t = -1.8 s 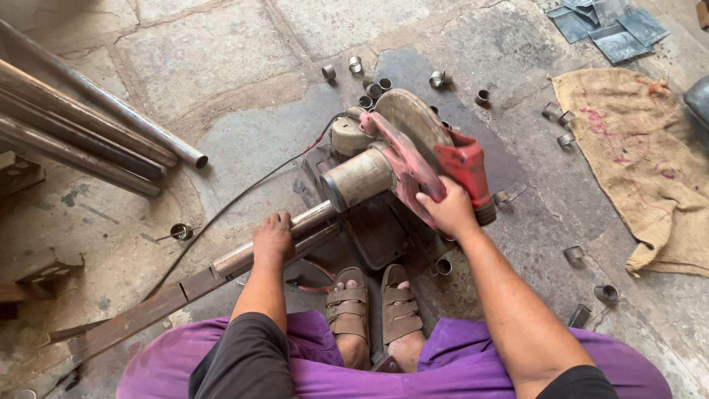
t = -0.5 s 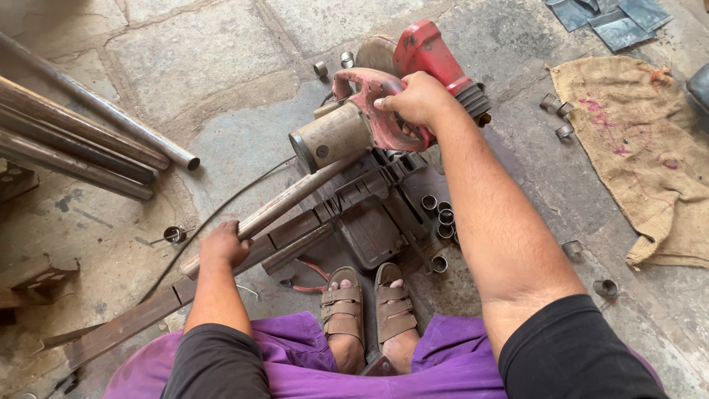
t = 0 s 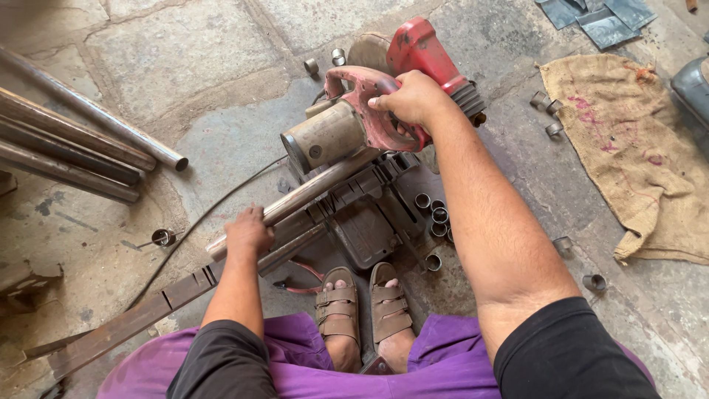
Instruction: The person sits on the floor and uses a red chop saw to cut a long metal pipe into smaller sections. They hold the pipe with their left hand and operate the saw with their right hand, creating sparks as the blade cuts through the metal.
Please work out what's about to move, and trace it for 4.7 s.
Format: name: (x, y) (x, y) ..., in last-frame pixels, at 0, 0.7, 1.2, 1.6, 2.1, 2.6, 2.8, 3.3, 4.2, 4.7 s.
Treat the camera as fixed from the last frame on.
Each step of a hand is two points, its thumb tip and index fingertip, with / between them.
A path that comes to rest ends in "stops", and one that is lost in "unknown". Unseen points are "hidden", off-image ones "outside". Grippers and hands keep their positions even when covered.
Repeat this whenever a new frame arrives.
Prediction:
red chop saw: (377, 114) (376, 116) (371, 117) (370, 119) (377, 141) (381, 152) (382, 152) (382, 156) stops
metal pipe: (294, 201) (301, 211) stops
left hand: (270, 230)/(260, 208) (268, 243)/(258, 220) (274, 248)/(264, 232) (273, 249)/(263, 235) (271, 247)/(264, 231) (271, 248)/(263, 232) (271, 248)/(263, 232) (272, 246)/(264, 231) (268, 246)/(263, 231) (265, 246)/(263, 231)
right hand: (371, 105)/(382, 106) (371, 106)/(383, 107) (368, 106)/(379, 107) (369, 111)/(379, 111) (387, 153)/(400, 149) (394, 175)/(409, 164) (394, 177)/(408, 167) (395, 182)/(409, 171) stops

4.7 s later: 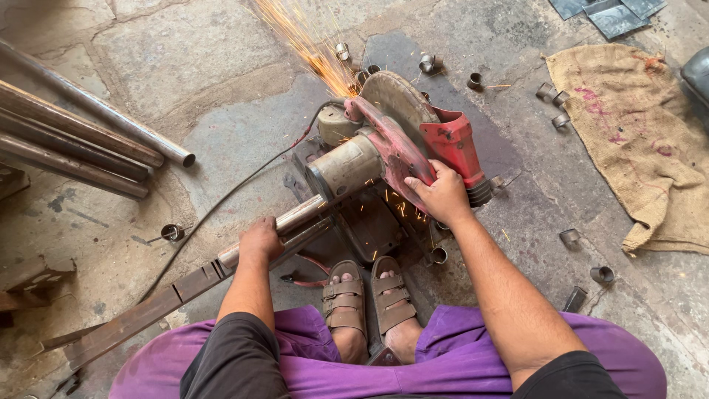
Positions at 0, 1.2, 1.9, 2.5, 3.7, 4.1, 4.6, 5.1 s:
right hand: (406, 180)/(419, 169) (409, 183)/(420, 169) (410, 186)/(419, 173) (410, 189)/(419, 176) (410, 195)/(421, 181) stops

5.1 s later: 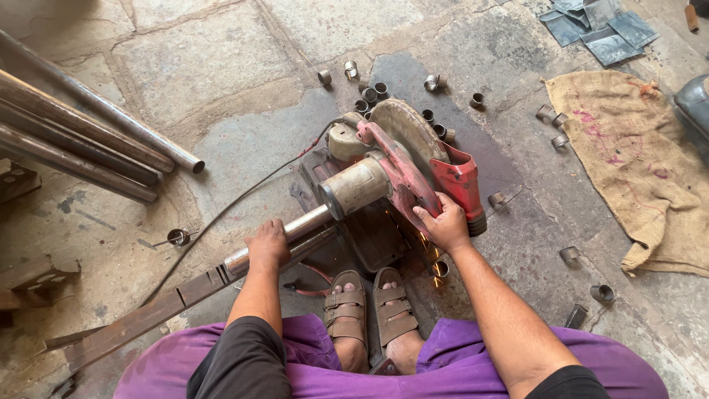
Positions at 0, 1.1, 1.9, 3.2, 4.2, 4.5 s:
red chop saw: (401, 176) (397, 157) (391, 134) (391, 142) (395, 158) (395, 161)
right hand: (416, 208)/(425, 195) (411, 179)/(421, 166) (394, 132)/(405, 130) (398, 146)/(409, 146) (408, 178)/(421, 172) (410, 187)/(422, 177)

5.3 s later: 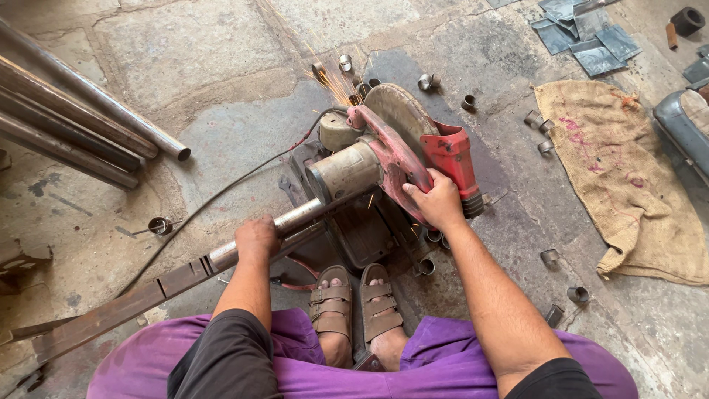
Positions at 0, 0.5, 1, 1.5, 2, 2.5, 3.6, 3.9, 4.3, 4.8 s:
right hand: (405, 186)/(416, 178) (406, 187)/(417, 179) (407, 189)/(417, 179) (406, 191)/(416, 180) (407, 195)/(415, 184) (407, 199)/(415, 188) (407, 204)/(416, 194) stops

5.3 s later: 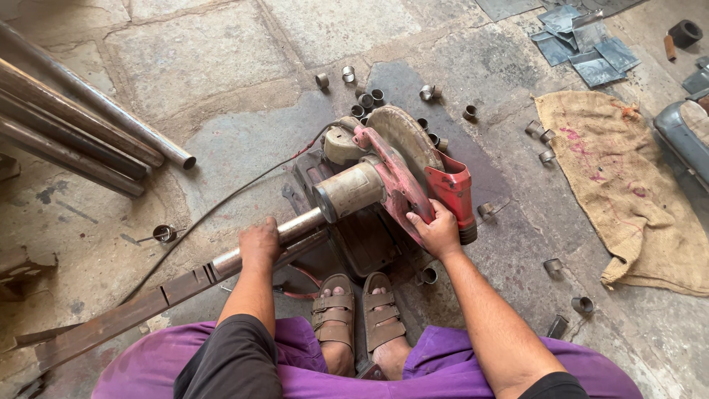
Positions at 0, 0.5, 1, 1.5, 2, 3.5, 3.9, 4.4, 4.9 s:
red chop saw: (397, 177) (396, 177) (395, 177) (396, 178) (398, 177) (396, 168) (388, 130) (385, 129) (387, 143)
right hand: (408, 214)/(418, 204) (410, 214)/(418, 205) (408, 214)/(417, 204) (409, 214)/(418, 205) (410, 214)/(419, 204) (408, 194)/(420, 182) (390, 112)/(400, 120) (388, 111)/(400, 121) (397, 142)/(408, 143)

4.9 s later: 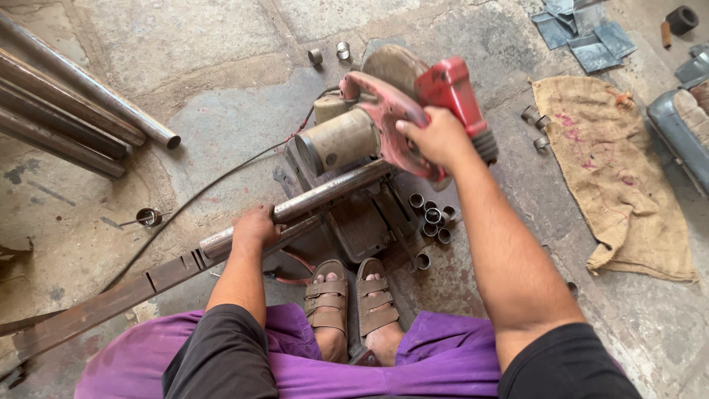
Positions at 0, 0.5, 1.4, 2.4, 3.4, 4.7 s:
red chop saw: (388, 127) (392, 149) (395, 153) (393, 143) (388, 104) (384, 102)
metal pipe: (300, 204) (299, 202) (300, 203) (298, 203) (315, 199) (310, 197)
left hand: (283, 228)/(272, 210) (282, 228)/(271, 210) (274, 227)/(270, 209) (281, 229)/(270, 207) (293, 219)/(286, 197) (296, 219)/(284, 202)
right hand: (399, 127)/(409, 128) (407, 170)/(418, 166) (408, 179)/(418, 173) (408, 160)/(416, 154) (386, 77)/(399, 88) (387, 79)/(398, 89)

